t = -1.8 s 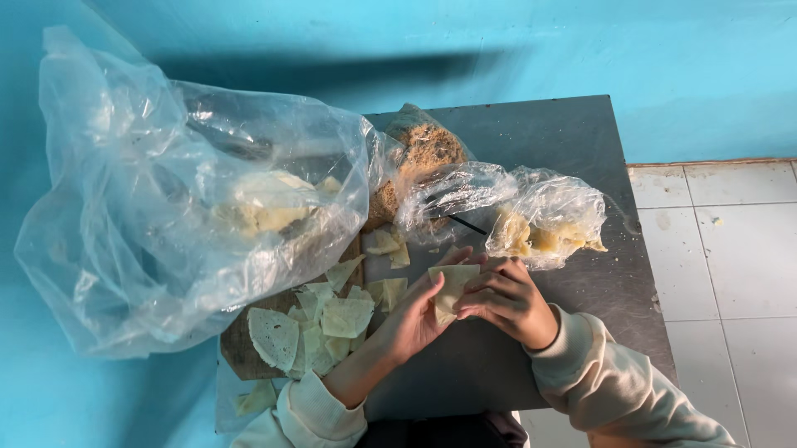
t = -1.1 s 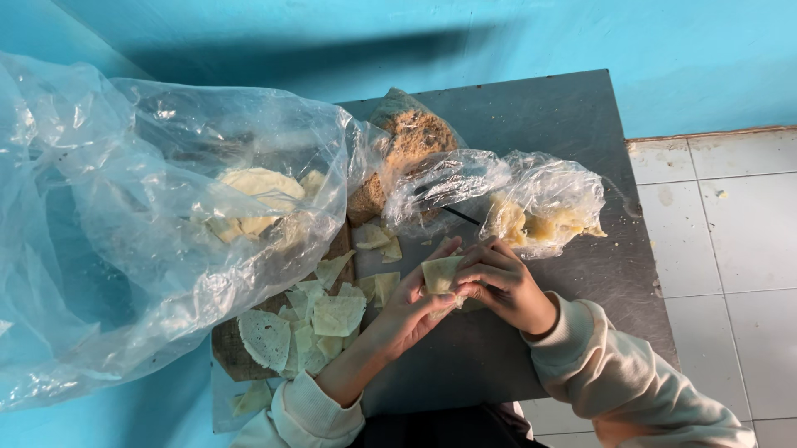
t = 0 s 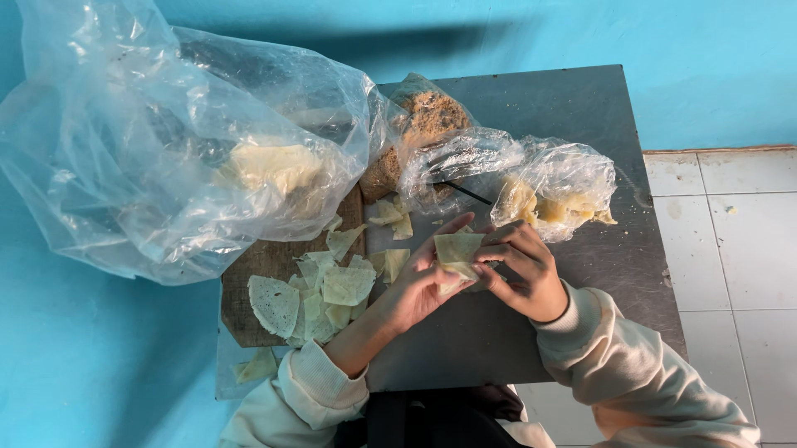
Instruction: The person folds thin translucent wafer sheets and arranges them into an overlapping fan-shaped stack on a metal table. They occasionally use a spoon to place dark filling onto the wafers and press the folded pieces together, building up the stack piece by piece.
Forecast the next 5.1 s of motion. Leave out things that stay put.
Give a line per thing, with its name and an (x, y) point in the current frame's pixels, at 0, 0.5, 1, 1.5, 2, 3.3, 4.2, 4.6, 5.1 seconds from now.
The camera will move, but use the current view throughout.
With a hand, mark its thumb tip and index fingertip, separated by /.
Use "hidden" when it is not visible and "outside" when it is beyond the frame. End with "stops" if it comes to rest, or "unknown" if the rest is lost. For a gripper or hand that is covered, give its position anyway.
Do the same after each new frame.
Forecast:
small bundle of wafer sheets: (457, 254) (454, 255) (463, 279) (462, 283) (450, 274) (438, 275) (437, 270) (433, 272) (429, 265)
translucent triangular wafer sheet: hidden hidden hidden (483, 256) (489, 247) (475, 281) (473, 278) (472, 278) (465, 279)
left hand: (453, 278)/(468, 215) (449, 283)/(464, 212) (452, 299)/(484, 248) (451, 292)/(490, 254) (471, 274)/(478, 265) (464, 281)/(462, 267) (462, 275)/(452, 252) (456, 266)/(449, 250) (434, 238)/(447, 241)
right hand: (479, 270)/(481, 256) (475, 265)/(478, 252) (490, 258)/(493, 243) (507, 223)/(497, 224) (518, 213)/(505, 215) (488, 278)/(494, 275) stops

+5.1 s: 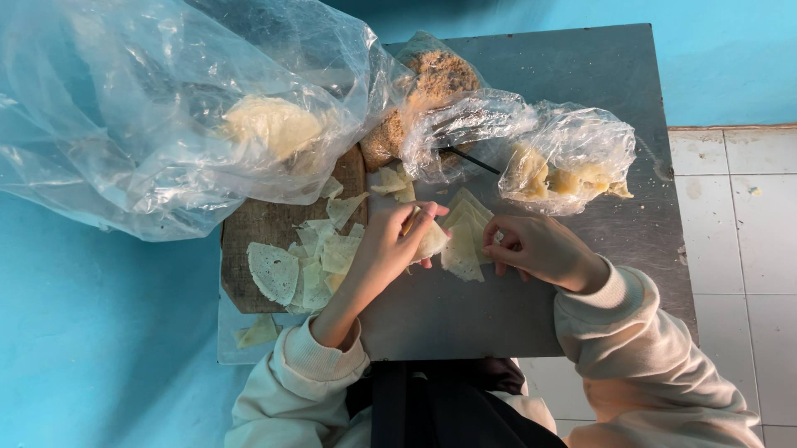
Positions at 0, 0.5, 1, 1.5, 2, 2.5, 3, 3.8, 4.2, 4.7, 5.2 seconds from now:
small bundle of wafer sheets: (427, 238) (415, 228) (416, 230) (427, 237) (425, 237) (426, 241) (423, 243) (425, 247) (430, 254) stops
left hand: (433, 210)/(446, 214) (440, 229)/(433, 225) (435, 241)/(430, 225) (451, 252)/(441, 239) (451, 252)/(439, 242) (450, 257)/(441, 242) (442, 239)/(435, 234) (445, 244)/(440, 244) (449, 255)/(436, 250) (444, 260)/(434, 253) (442, 261)/(434, 256)
right hand: (484, 248)/(490, 248) (477, 274)/(495, 263) (485, 276)/(494, 271) (500, 269)/(514, 267) (502, 266)/(515, 261) (491, 265)/(486, 249) (488, 265)/(466, 249) (495, 261)/(497, 246) (500, 268)/(508, 263) (505, 272)/(510, 264) (505, 265)/(512, 262)

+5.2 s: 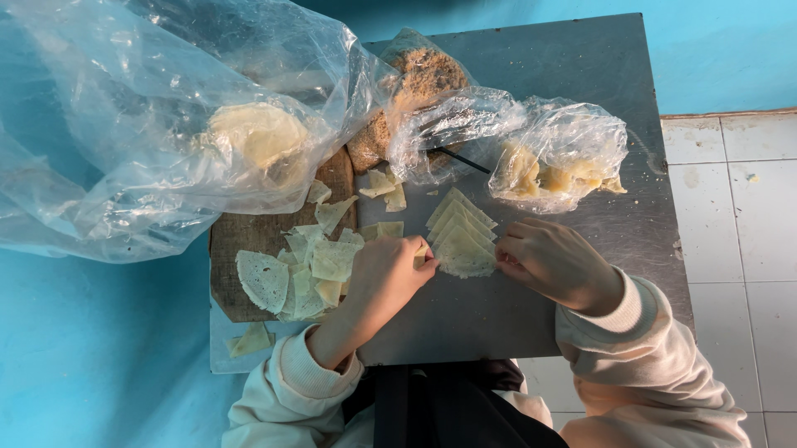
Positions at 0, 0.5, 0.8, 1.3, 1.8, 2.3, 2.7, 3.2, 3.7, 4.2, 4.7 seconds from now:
small bundle of wafer sheets: (420, 255) (429, 258) (446, 249) (450, 246) (448, 241) (448, 242) (448, 242) (446, 253) (457, 262) (456, 257) (449, 260)
translucent triangular wafer sheet: hidden hidden hidden hidden hidden hidden hidden hidden (470, 245) (484, 229) (487, 228)
left hand: (434, 261)/(426, 256) (431, 223)/(449, 241) (423, 207)/(472, 221) (427, 211)/(478, 215) (424, 214)/(468, 222) (423, 211)/(471, 217) (427, 213)/(471, 215) (439, 234)/(466, 220) (450, 275)/(473, 254) (465, 272)/(486, 239) (464, 255)/(471, 250)
right hand: (498, 263)/(505, 259) (493, 248)/(500, 235) (477, 263)/(480, 244) (452, 295)/(445, 277) (447, 292)/(446, 271) (448, 285)/(443, 268) (451, 280)/(445, 266) (466, 250)/(463, 239) (476, 236)/(471, 228) (503, 204)/(495, 199) (515, 197)/(496, 189)

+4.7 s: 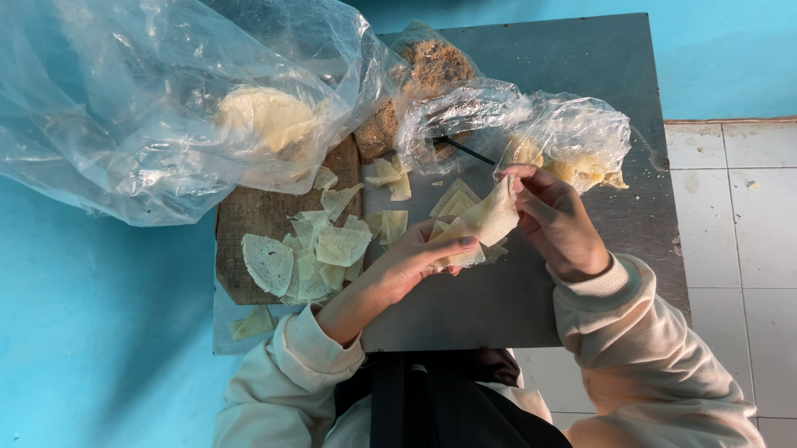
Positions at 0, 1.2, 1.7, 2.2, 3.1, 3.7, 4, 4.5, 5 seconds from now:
small bundle of wafer sheets: (455, 246) (436, 248) (436, 251) (434, 254) (425, 240) (452, 228) (460, 230) (461, 223) (460, 220)
translucent triangular wafer sheet: (493, 215) (478, 251) (470, 253) (469, 254) (467, 254) (471, 259) hidden hidden hidden
left hand: (469, 241)/(476, 237) (460, 255)/(461, 244) (455, 255)/(453, 244) (453, 259)/(450, 248) (443, 223)/(447, 229) (435, 194)/(482, 197) (441, 199)/(488, 197) (437, 197)/(479, 185) (435, 194)/(478, 185)
right hand: (522, 185)/(504, 177) (486, 244)/(494, 225) (476, 246)/(490, 230) (475, 249)/(491, 237) (476, 248)/(489, 238) (480, 245)/(485, 226) (458, 266)/(466, 245) (461, 267)/(461, 242) (466, 264)/(460, 247)

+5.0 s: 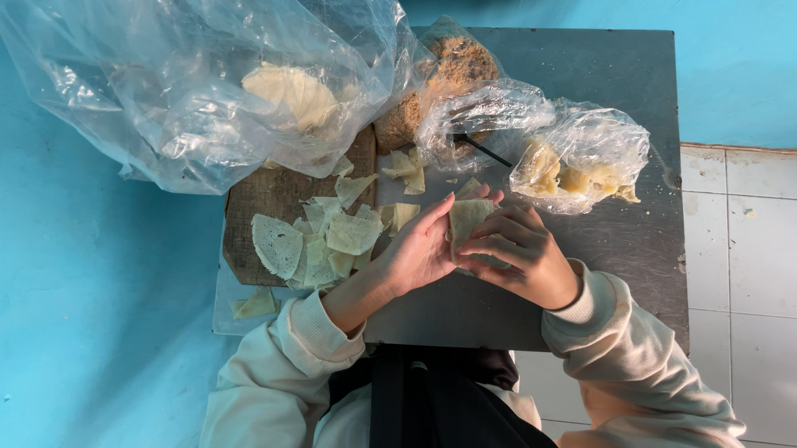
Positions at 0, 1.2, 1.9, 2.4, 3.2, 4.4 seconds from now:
small bundle of wafer sheets: (468, 223) (471, 232) (476, 240) (455, 231) (445, 252) (445, 221)
translucent triangular wafer sheet: hidden hidden (491, 228) (497, 214) (476, 261) (470, 266)
left hand: (445, 194)/(489, 190) (482, 250)/(499, 202) (471, 261)/(502, 225) (481, 230)/(488, 227) (468, 257)/(447, 254) (429, 184)/(479, 187)
right hand: (469, 268)/(466, 250) (495, 228)/(491, 219) (504, 223)/(501, 210) (523, 205)/(524, 189) (488, 267)/(497, 259) (491, 267)/(500, 256)

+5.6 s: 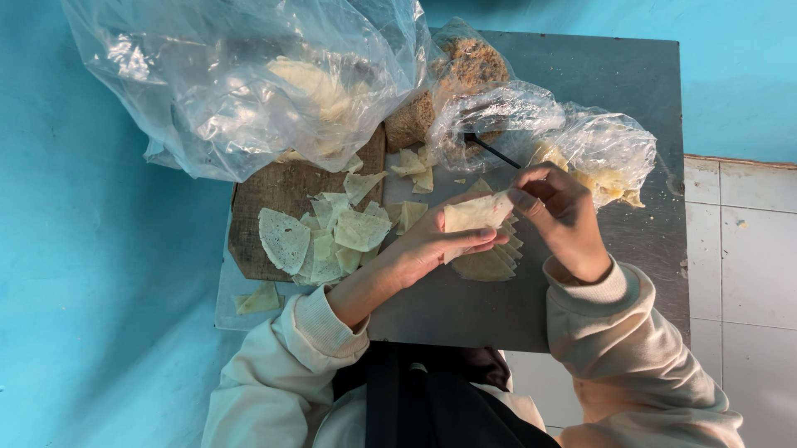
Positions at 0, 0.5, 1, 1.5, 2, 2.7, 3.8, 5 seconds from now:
small bundle of wafer sheets: (466, 224) (440, 209) (455, 260) (451, 269) (448, 269) (325, 202) (326, 213) (326, 213)
translucent triangular wafer sheet: (491, 209) (496, 198) (493, 265) (487, 271) stops
left hand: (488, 233)/(500, 202) (475, 207)/(476, 210) (482, 275)/(479, 255) (474, 280)/(468, 264) (471, 282)/(465, 265) (330, 198)/(324, 177) (481, 265)/(504, 247) (473, 253)/(492, 242)
right hand: (516, 199)/(517, 189) (541, 190)/(544, 180) (520, 277)/(529, 272) (513, 284)/(520, 281) (512, 288)/(520, 284) (520, 301)/(526, 279) (540, 207)/(557, 171) (553, 205)/(569, 181)

